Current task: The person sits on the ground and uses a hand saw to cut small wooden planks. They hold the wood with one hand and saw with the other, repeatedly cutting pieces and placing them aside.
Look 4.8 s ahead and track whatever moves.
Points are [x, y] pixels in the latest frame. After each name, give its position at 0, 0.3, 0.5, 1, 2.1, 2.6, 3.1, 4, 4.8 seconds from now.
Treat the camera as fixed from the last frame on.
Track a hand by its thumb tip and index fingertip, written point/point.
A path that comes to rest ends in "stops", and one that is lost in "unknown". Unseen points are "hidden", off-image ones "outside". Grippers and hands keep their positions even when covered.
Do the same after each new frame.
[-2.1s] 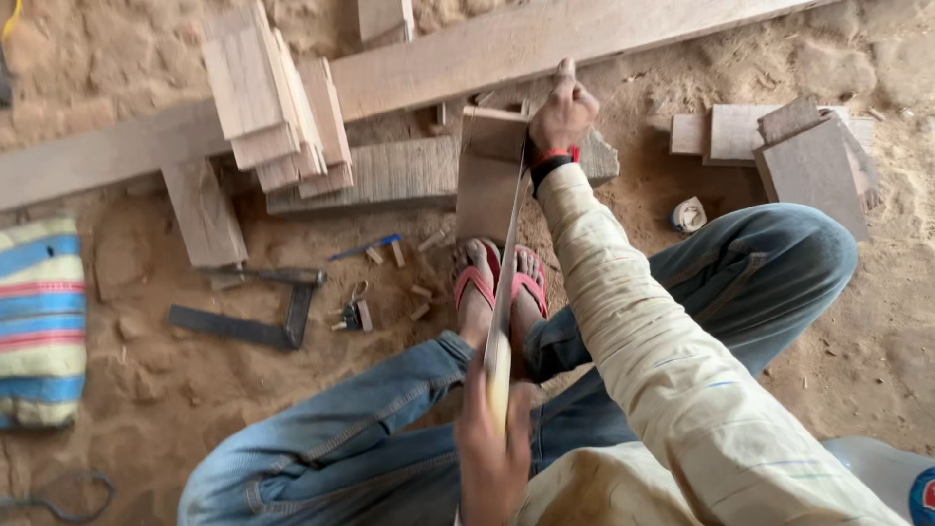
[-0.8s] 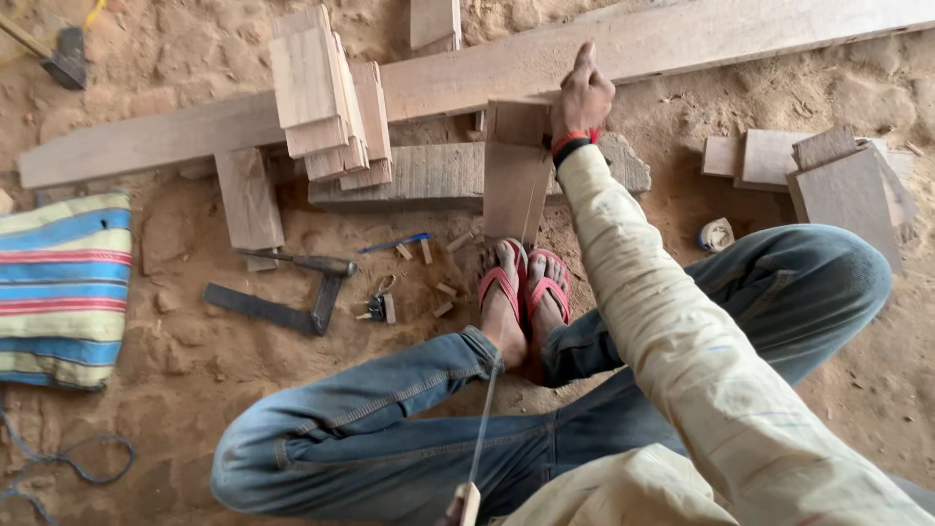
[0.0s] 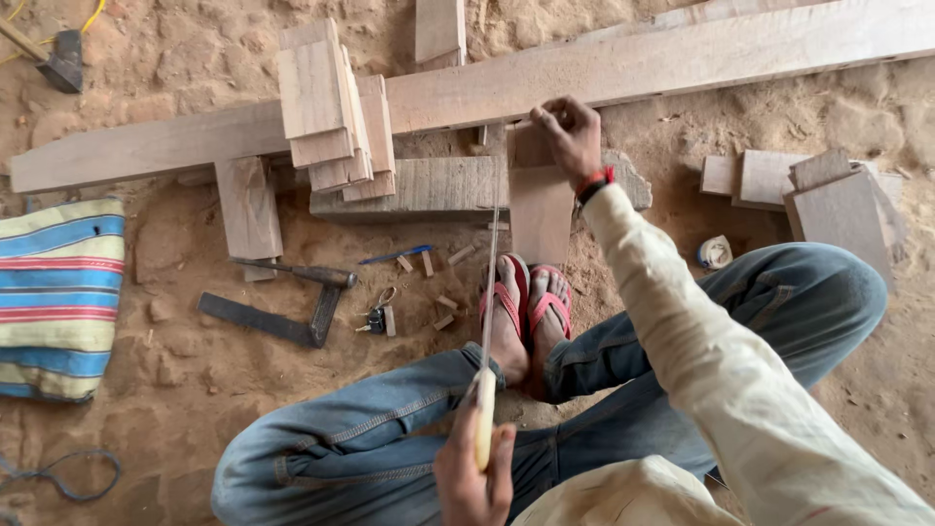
hand saw with pale yellow handle: [489, 307] [507, 269] [512, 257] [516, 211] [554, 160] [534, 218] [505, 346] [427, 247] [528, 140]
short wooden plank with tenon ends: [539, 193] [544, 195] [549, 200] [548, 198] [567, 204] [554, 205] [567, 190] [584, 77] [622, 91]
left hand: [508, 431]/[476, 393] [518, 383]/[491, 340] [525, 369]/[497, 322] [539, 294]/[509, 252] [562, 220]/[539, 174] [545, 315]/[518, 271] [493, 434]/[460, 388] [456, 418]/[421, 386] [524, 240]/[511, 216]
right hand: [536, 108]/[542, 110] [549, 115]/[554, 123] [555, 125]/[562, 135] [540, 120]/[558, 134] [575, 130]/[594, 110] [577, 112]/[582, 116] [592, 78]/[604, 77] [578, 72]/[609, 47] [572, 91]/[576, 45]

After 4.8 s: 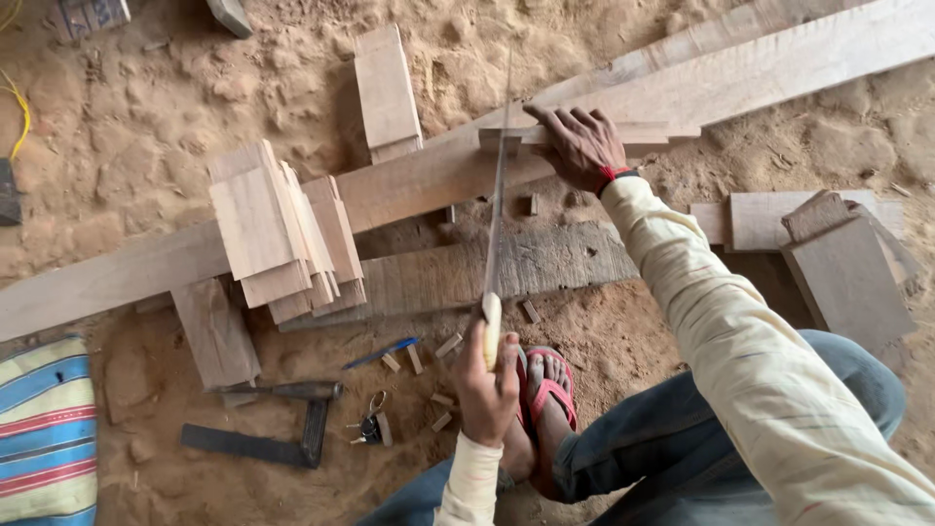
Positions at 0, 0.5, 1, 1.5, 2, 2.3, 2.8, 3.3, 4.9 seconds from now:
hand saw with pale yellow handle: [497, 226] [515, 167] [513, 171] [505, 227] [508, 296] [520, 273] [527, 263] [525, 261] [514, 236]
left hand: [512, 337]/[493, 311] [530, 241]/[508, 210] [532, 239]/[521, 235] [513, 327]/[499, 302] [523, 404]/[502, 373] [539, 401]/[515, 360] [547, 406]/[525, 357] [550, 394]/[525, 352] [530, 351]/[511, 314]
right hand: [536, 147]/[532, 101] [535, 145]/[526, 123] [532, 151]/[519, 134] [531, 151]/[519, 133] [534, 149]/[527, 127] [535, 149]/[536, 111] [536, 156]/[537, 101] [538, 155]/[537, 103] [529, 148]/[543, 120]

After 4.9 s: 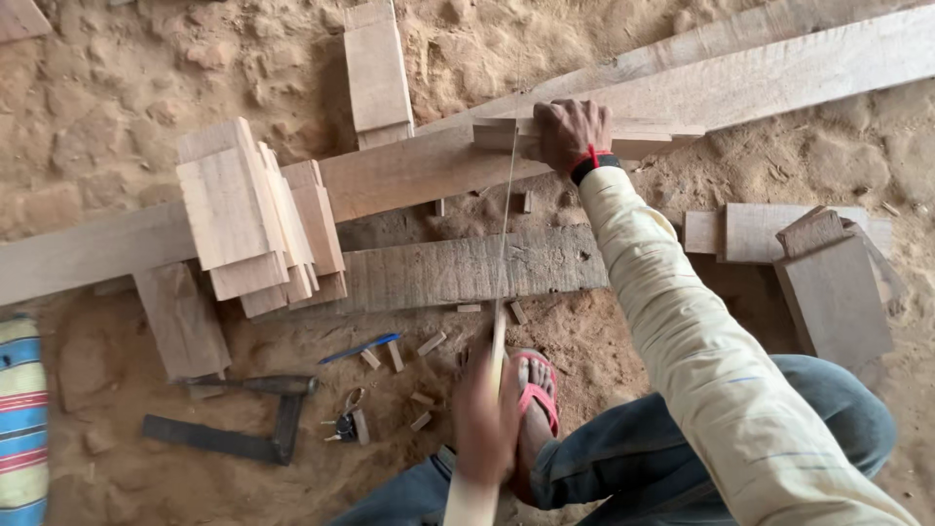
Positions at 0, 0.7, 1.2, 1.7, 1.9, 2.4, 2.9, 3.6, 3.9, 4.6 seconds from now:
hand saw with pale yellow handle: [505, 234] [497, 260] [483, 280] [488, 263] [503, 293] [509, 197] [517, 116] [510, 135] [482, 288] [507, 241]
left hand: [516, 354]/[499, 314] [500, 376]/[490, 344] [479, 450]/[455, 412] [481, 414]/[471, 401] [510, 424]/[497, 396] [510, 299]/[504, 267] [521, 187]/[506, 147] [514, 205]/[512, 180] [519, 294]/[515, 271] [503, 397]/[492, 369]
right hand: [525, 140]/[541, 111] [529, 150]/[543, 110] [525, 152]/[542, 122] [522, 150]/[539, 112] [527, 162]/[541, 124] [521, 140]/[535, 105] [530, 138]/[534, 112] [528, 129]/[536, 89] [522, 111]/[526, 82] [529, 143]/[548, 110]

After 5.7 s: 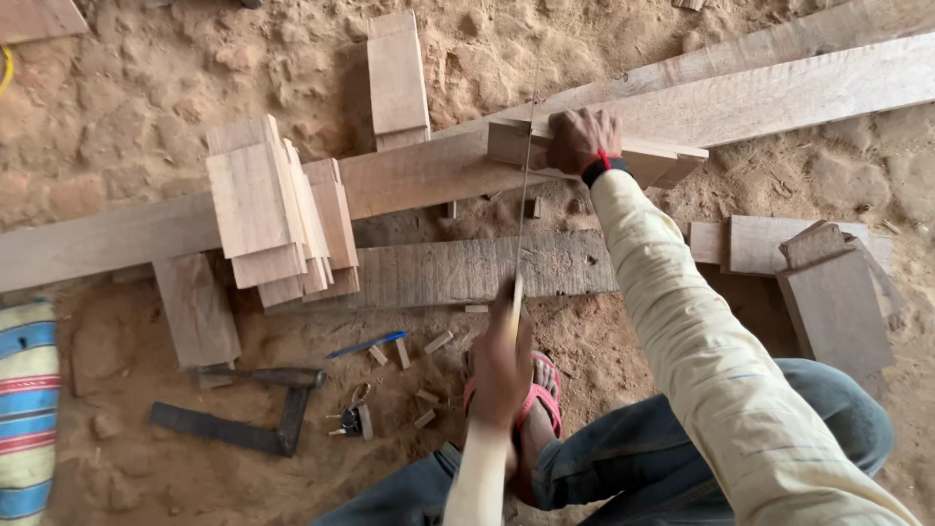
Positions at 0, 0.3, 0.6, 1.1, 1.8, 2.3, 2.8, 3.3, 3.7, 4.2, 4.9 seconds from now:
hand saw with pale yellow handle: [524, 205] [487, 278] [442, 265] [474, 281] [522, 240] [527, 214] [532, 166] [528, 179] [508, 278] [522, 259] [520, 291]
short wooden plank with tenon ends: [596, 155] [598, 155] [591, 147] [607, 135] [603, 154] [609, 146] [605, 155] stops
left hand: [526, 315]/[514, 279] [501, 390]/[482, 364] [472, 425]/[443, 403] [500, 408]/[487, 401] [528, 342]/[513, 318] [524, 309]/[519, 291] [542, 224]/[530, 205] [532, 239]/[525, 213] [500, 425]/[489, 389] [516, 397]/[507, 367] [507, 401]/[500, 378]
right hand: [540, 156]/[559, 114] [533, 162]/[552, 114] [553, 172]/[553, 104] [566, 130]/[564, 98] [557, 142]/[542, 121] [562, 136]/[552, 117] [556, 142]/[546, 123] [556, 146]/[546, 124] [551, 146]/[552, 120] [548, 141]/[561, 128] [553, 148]/[558, 132]

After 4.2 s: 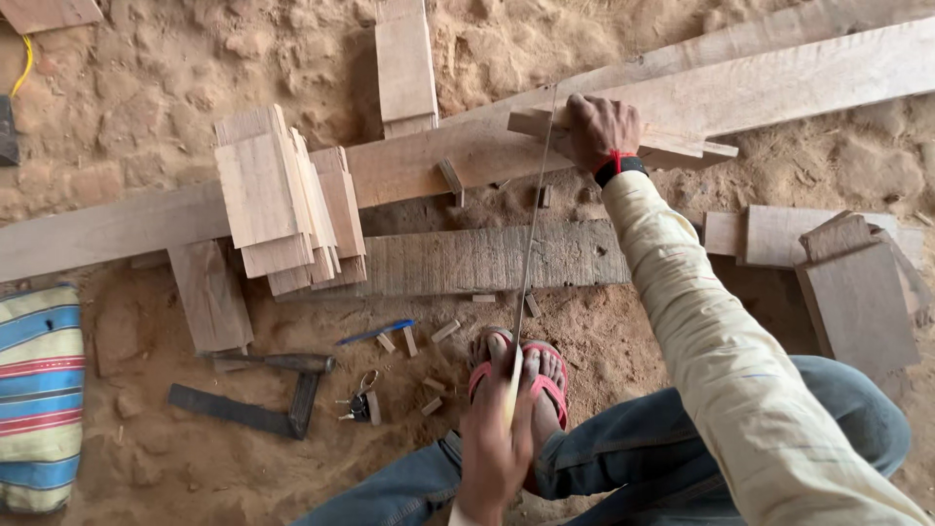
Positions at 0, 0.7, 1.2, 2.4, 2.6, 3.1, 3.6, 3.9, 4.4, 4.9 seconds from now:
hand saw with pale yellow handle: [530, 248] [529, 281] [517, 268] [511, 177] [509, 259] [467, 270] [467, 275] [505, 270] [504, 262] [522, 265]
short wooden plank with tenon ends: [621, 140] [622, 143] [617, 138] [625, 144] [614, 139] [599, 123] [520, 231] [530, 242] [536, 246] [542, 254]
left hand: [522, 388]/[514, 357] [514, 391]/[507, 368] [512, 418]/[490, 381] [504, 320]/[488, 295] [517, 348]/[510, 345] [496, 366]/[486, 359] [488, 399]/[470, 386] [512, 406]/[493, 379] [511, 391]/[494, 362] [516, 398]/[499, 366]
right hand: [561, 127]/[574, 113] [566, 134]/[572, 117] [564, 121]/[572, 102] [546, 136]/[554, 98] [640, 107]/[707, 91] [674, 110]/[671, 105] [538, 185]/[546, 182] [545, 195]/[546, 191] [565, 197]/[574, 184] [559, 169]/[563, 166]

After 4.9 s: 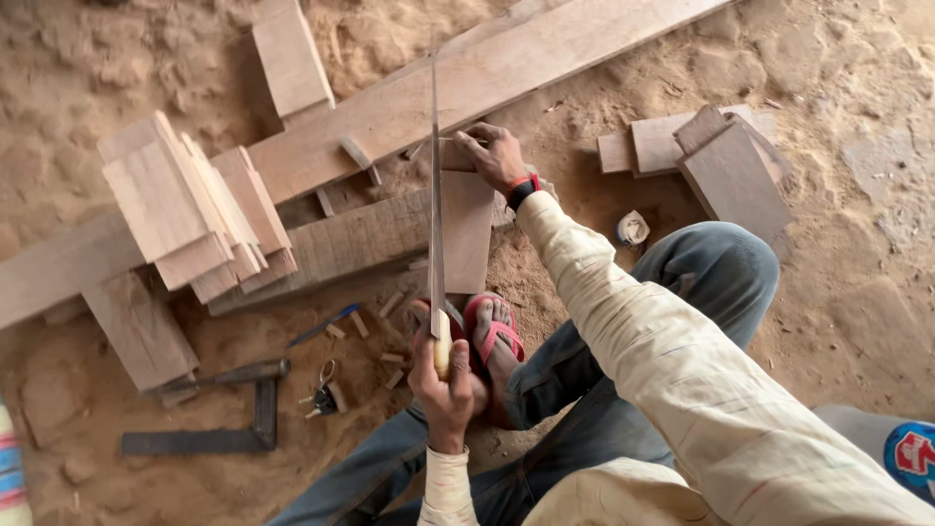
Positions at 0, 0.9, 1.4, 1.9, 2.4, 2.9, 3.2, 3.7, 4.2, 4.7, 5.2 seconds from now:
hand saw with pale yellow handle: [437, 219] [418, 244] [435, 227] [455, 227] [463, 183] [465, 244] [465, 170] [460, 254] [460, 293] [454, 215] [452, 148]
short wooden plank with tenon ends: [463, 215] [457, 215] [468, 221] [474, 221] stops
left hand: [460, 341]/[439, 318] [444, 355]/[417, 328] [461, 331]/[443, 314] [475, 322]/[451, 295] [480, 293]/[460, 265] [475, 371]/[465, 350] [478, 249]/[470, 242] [472, 388]/[463, 364] [474, 423]/[456, 394] [481, 326]/[468, 298] [469, 204]/[460, 207]
right hand: [456, 131]/[462, 129] [435, 137]/[443, 144] [460, 141]/[462, 140] [466, 141]/[474, 145] [475, 147]/[479, 150] [473, 149]/[480, 153] [475, 149]/[481, 150] [464, 153]/[471, 157] [465, 156]/[473, 158] [466, 150]/[472, 152] [462, 149]/[469, 150]

